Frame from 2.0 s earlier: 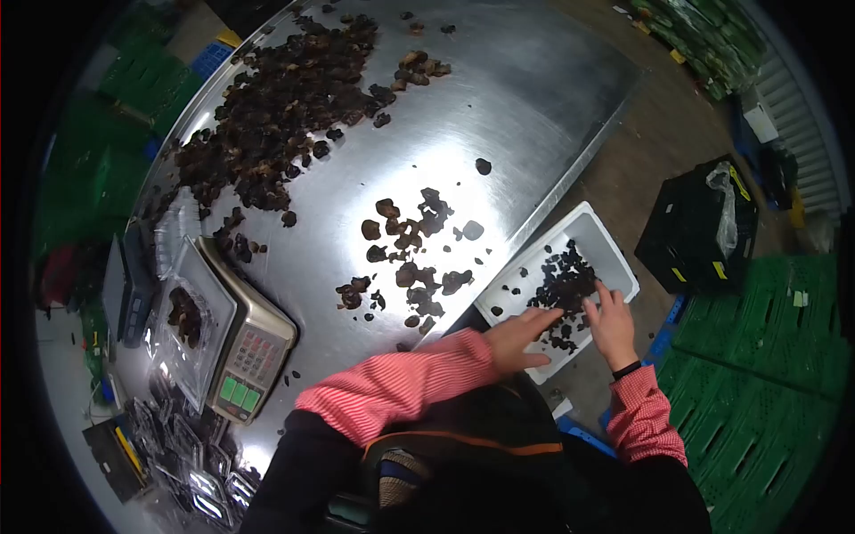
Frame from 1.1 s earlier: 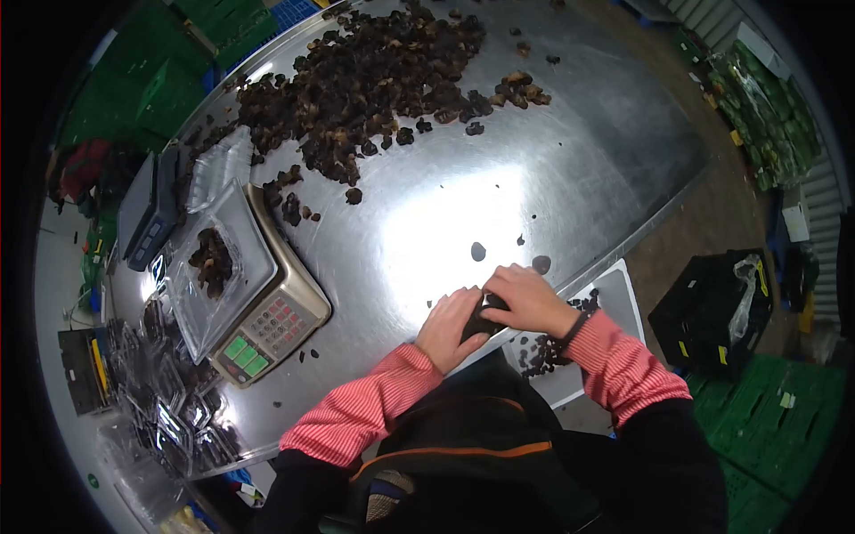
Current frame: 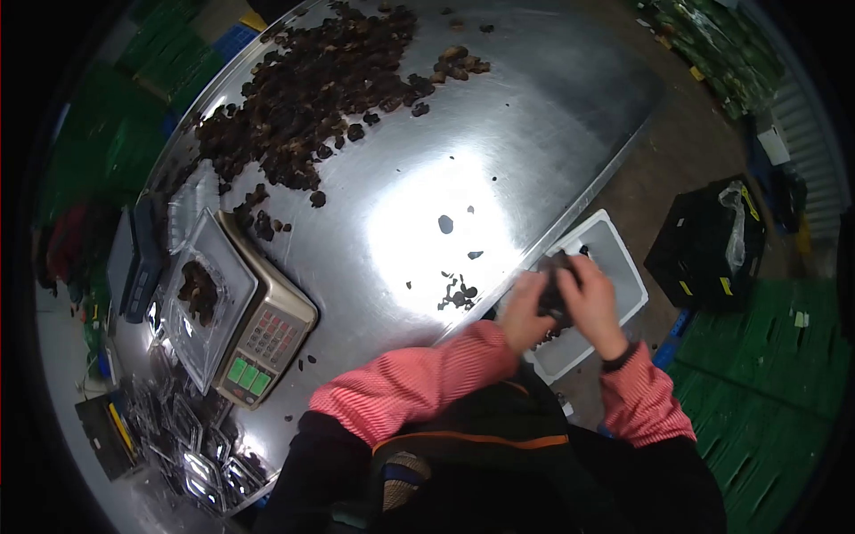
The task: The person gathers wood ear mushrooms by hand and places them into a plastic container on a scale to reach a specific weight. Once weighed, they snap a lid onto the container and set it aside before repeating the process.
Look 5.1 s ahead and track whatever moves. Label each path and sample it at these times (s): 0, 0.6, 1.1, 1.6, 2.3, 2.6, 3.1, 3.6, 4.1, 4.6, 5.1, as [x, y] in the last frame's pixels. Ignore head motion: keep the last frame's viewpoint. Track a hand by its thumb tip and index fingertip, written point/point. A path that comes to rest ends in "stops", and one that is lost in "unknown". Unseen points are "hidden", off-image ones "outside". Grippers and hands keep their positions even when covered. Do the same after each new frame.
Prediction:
pile of wood ear mushrooms: [310, 93] [310, 93] [310, 93] [310, 93] [310, 93] [310, 93] [314, 88] [329, 111] [330, 117] [353, 123] [353, 142]
handful of mushroom scraps: [556, 290] [586, 282] [586, 282] [586, 282] [586, 282] [586, 282] hidden hidden hidden hidden hidden
handful of small mushroom crumbs: [458, 287] [458, 287] [459, 301] [451, 296] [545, 285] hidden hidden hidden hidden hidden hidden
left hand: [548, 320]/[547, 272] [431, 273]/[419, 244] [439, 322]/[428, 288] [459, 303]/[455, 284] [498, 319]/[500, 304] [353, 261]/[344, 248] [305, 151]/[292, 137] [242, 125]/[226, 132] [300, 107]/[277, 100] [382, 216]/[362, 180] [351, 275]/[323, 249]
right hand: [561, 272]/[564, 264] [490, 219]/[494, 205] [478, 283]/[482, 265] [458, 292]/[462, 291] [567, 285]/[573, 285] [505, 122]/[513, 108] [392, 67]/[393, 48] outside/[421, 1] [306, 75]/[311, 70] [416, 178]/[374, 148] [404, 131]/[393, 92]

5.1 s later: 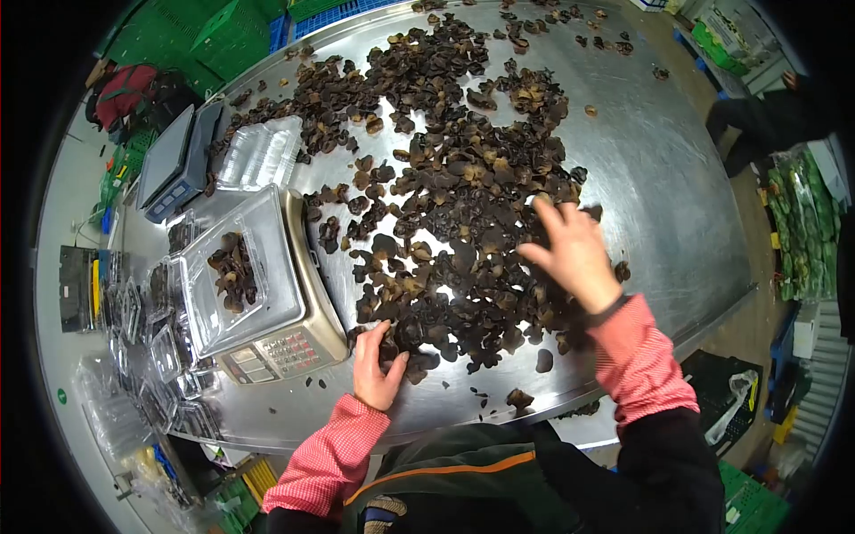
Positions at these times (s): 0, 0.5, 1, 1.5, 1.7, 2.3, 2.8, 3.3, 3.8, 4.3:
pile of wood ear mushrooms: [468, 214] [481, 206] [478, 210] [181, 289] stops
handful of wood ear mushrooms: hidden hidden hidden hidden [466, 370] [442, 352] [348, 325] [204, 282] [207, 301] [207, 301]
left hand: [404, 356]/[389, 322] [420, 371]/[419, 354] [433, 380]/[424, 350] [406, 368]/[406, 357] [399, 363]/[397, 350] [437, 372]/[432, 333] [360, 339]/[342, 308] [218, 301]/[203, 275] [212, 356]/[208, 346] [219, 370]/[215, 360]
right hand: [528, 249]/[541, 200] [503, 373]/[491, 351] [536, 239]/[543, 229] [600, 413]/[601, 409] [573, 393]/[584, 371] [454, 356]/[452, 334] [353, 314]/[351, 301] [219, 271]/[211, 253] [382, 309]/[371, 304] [210, 293]/[206, 270]

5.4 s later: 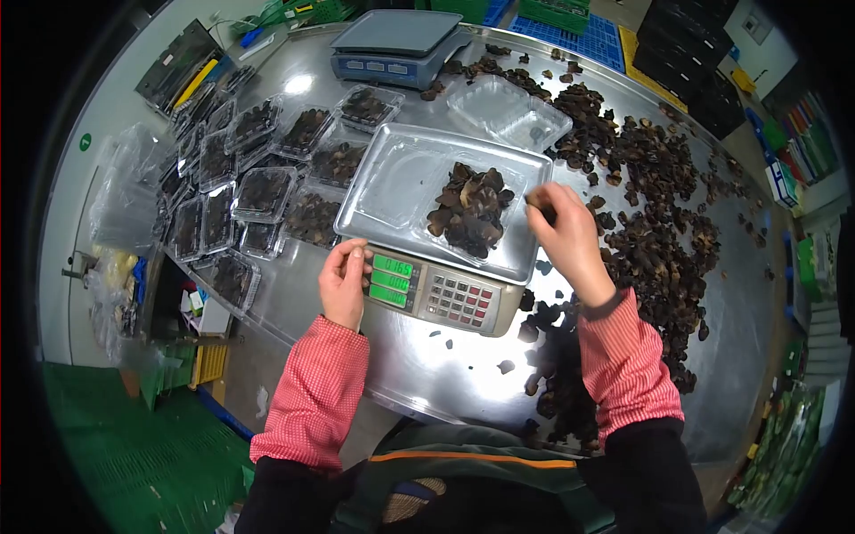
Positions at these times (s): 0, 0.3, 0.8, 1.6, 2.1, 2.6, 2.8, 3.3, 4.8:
clear plastic clamshell container: [441, 203] [441, 203] [441, 203] [441, 203] [441, 203] [439, 205] [435, 201] [436, 192] [479, 201]
handful of wood ear mushrooms: [469, 208] [469, 208] [469, 208] [469, 208] [469, 208] [469, 208] [469, 208] [469, 208] [477, 193]
left hand: [357, 250]/[364, 242] [365, 242]/[374, 234] [335, 213]/[344, 207] [344, 234]/[352, 227] [348, 219]/[355, 212] [348, 198]/[358, 209] [348, 195]/[364, 204] [350, 187]/[364, 190] [488, 258]/[490, 230]
right hand: [530, 210]/[535, 194] [507, 198]/[515, 182] [489, 248]/[500, 234] [545, 284]/[551, 275] [554, 270]/[561, 264] [514, 198]/[518, 180] [528, 185]/[529, 176] [471, 137]/[463, 125] [520, 157]/[527, 169]

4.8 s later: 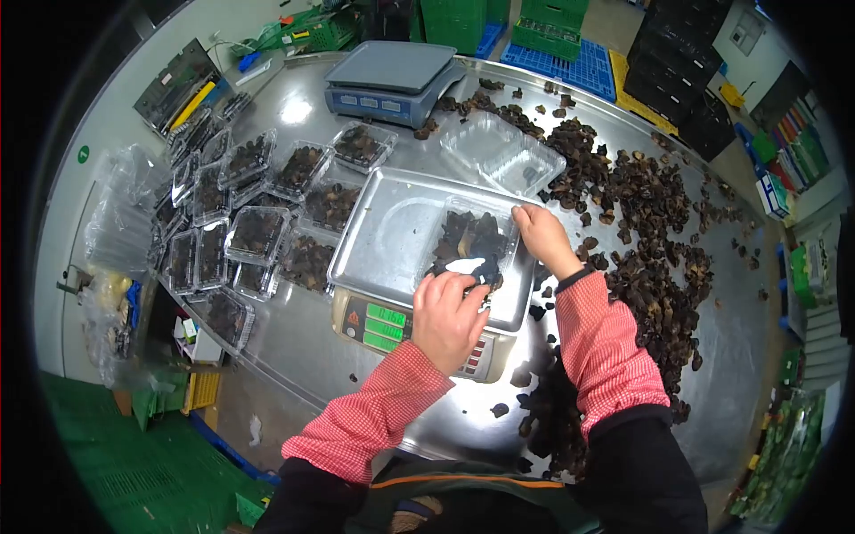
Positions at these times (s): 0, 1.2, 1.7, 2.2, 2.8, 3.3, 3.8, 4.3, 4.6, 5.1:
clear plastic clamshell container: [472, 248] [207, 166] hidden hidden hidden hidden hidden hidden hidden hidden
clear plastic clamshell container: [502, 155] [489, 146] [502, 158] [482, 163] [447, 253] stops
pile of wood ear mushrooms: [655, 254] [655, 254] [655, 254] [655, 254] [651, 315] [663, 314] [652, 277] stops
handful of wood ear mushrooms: [470, 246] [222, 162] hidden hidden hidden hidden hidden hidden hidden hidden
handful of wood ear mushrooms: hidden hidden hidden hidden hidden [609, 379] [604, 362] [580, 313] [478, 258] [497, 261]
left hand: [481, 314]/[483, 287] [187, 191]/[210, 181] [303, 257]/[311, 250] [359, 302]/[368, 291] [534, 407]/[542, 396] [555, 413]/[590, 363] [582, 379]/[609, 338] [570, 337]/[588, 287] [480, 282]/[473, 223] [499, 305]/[512, 273]
right hand: [513, 206]/[520, 216] [478, 156]/[489, 154] [507, 190]/[515, 189] [488, 192]/[494, 190] [639, 336]/[669, 318] [619, 404]/[655, 363] [603, 379]/[619, 346] [585, 330]/[588, 292] [495, 279]/[501, 229] [583, 333]/[593, 310]

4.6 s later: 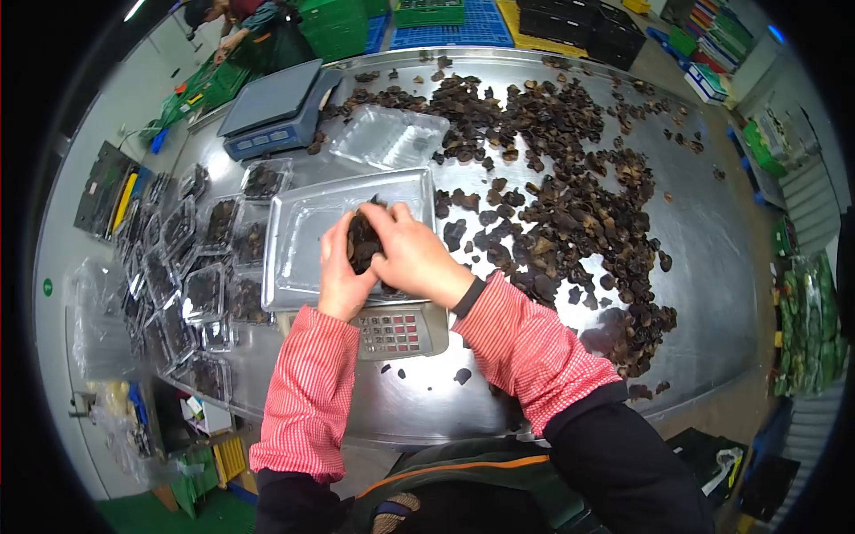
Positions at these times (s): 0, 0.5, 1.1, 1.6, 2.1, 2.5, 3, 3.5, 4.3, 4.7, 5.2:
clear plastic clamshell container: [334, 243] [334, 243] [334, 243] [334, 243] [334, 243] [334, 243] [334, 243] [350, 259] [361, 238] [293, 288] [166, 219]
handful of wood ear mushrooms: [366, 240] [389, 236] [379, 247] [379, 247] [382, 248] [382, 246] [382, 246] [382, 246] [361, 234] [293, 284] [166, 219]
left hand: [378, 262]/[349, 212] [404, 276]/[402, 242] [333, 308]/[320, 284] [312, 318]/[305, 303] [348, 273]/[339, 254] [360, 271]/[344, 239] [262, 310]/[266, 301] [260, 274]/[281, 278] [349, 291]/[325, 279] [254, 289]/[271, 278] [177, 264]/[188, 258]
right hand: [381, 253]/[369, 206] [517, 273]/[519, 247] [411, 233]/[406, 211] [450, 276]/[454, 256] [432, 263]/[440, 243] [490, 252]/[501, 242] [469, 249]/[487, 242] [437, 224]/[441, 216] [424, 224]/[424, 225] [338, 236]/[338, 238] [383, 168]/[395, 156]

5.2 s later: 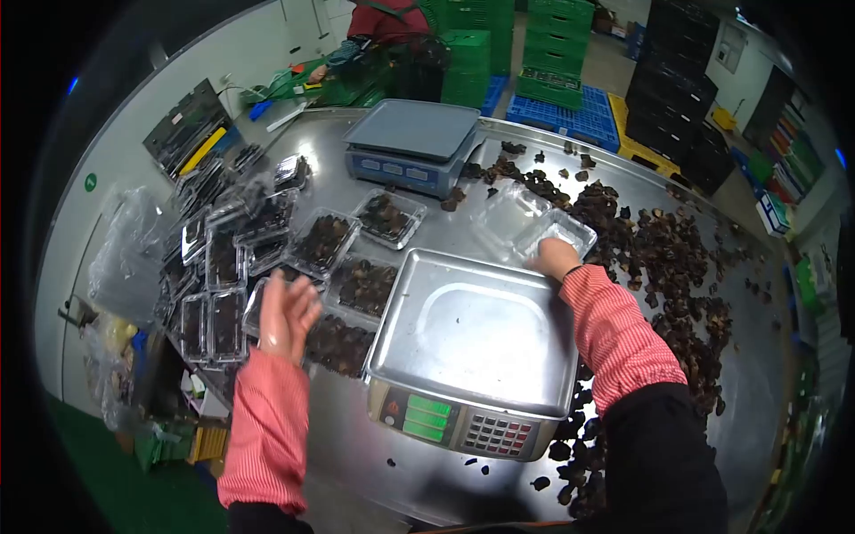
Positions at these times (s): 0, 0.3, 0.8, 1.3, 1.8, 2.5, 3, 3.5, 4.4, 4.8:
clear plastic clamshell container: [537, 227] [538, 225] [546, 234] [494, 342] stops
pile of wood ear mushrooms: [668, 267] [668, 267] [668, 267] [668, 267] [668, 356] [670, 369] [674, 331] stops
handful of wood ear mushrooms: hidden hidden hidden hidden hidden [638, 480] [639, 454] [582, 369] [544, 364] [542, 360]
left hand: [274, 277]/[283, 271] [361, 354]/[364, 336] [429, 405]/[435, 388] [552, 469]/[559, 453] [588, 490]/[600, 457] [604, 500]/[644, 458] [621, 473]/[649, 437] [558, 402]/[580, 343] [441, 401]/[431, 367] [465, 398]/[451, 364]
right hand: [529, 263]/[542, 254] [539, 259]/[544, 252] [568, 252]/[571, 250] [595, 435]/[626, 400] [683, 462]/[699, 449] [640, 505]/[674, 465] [639, 473]/[649, 440] [592, 394]/[606, 339] [601, 395]/[605, 374] [552, 394]/[573, 352]

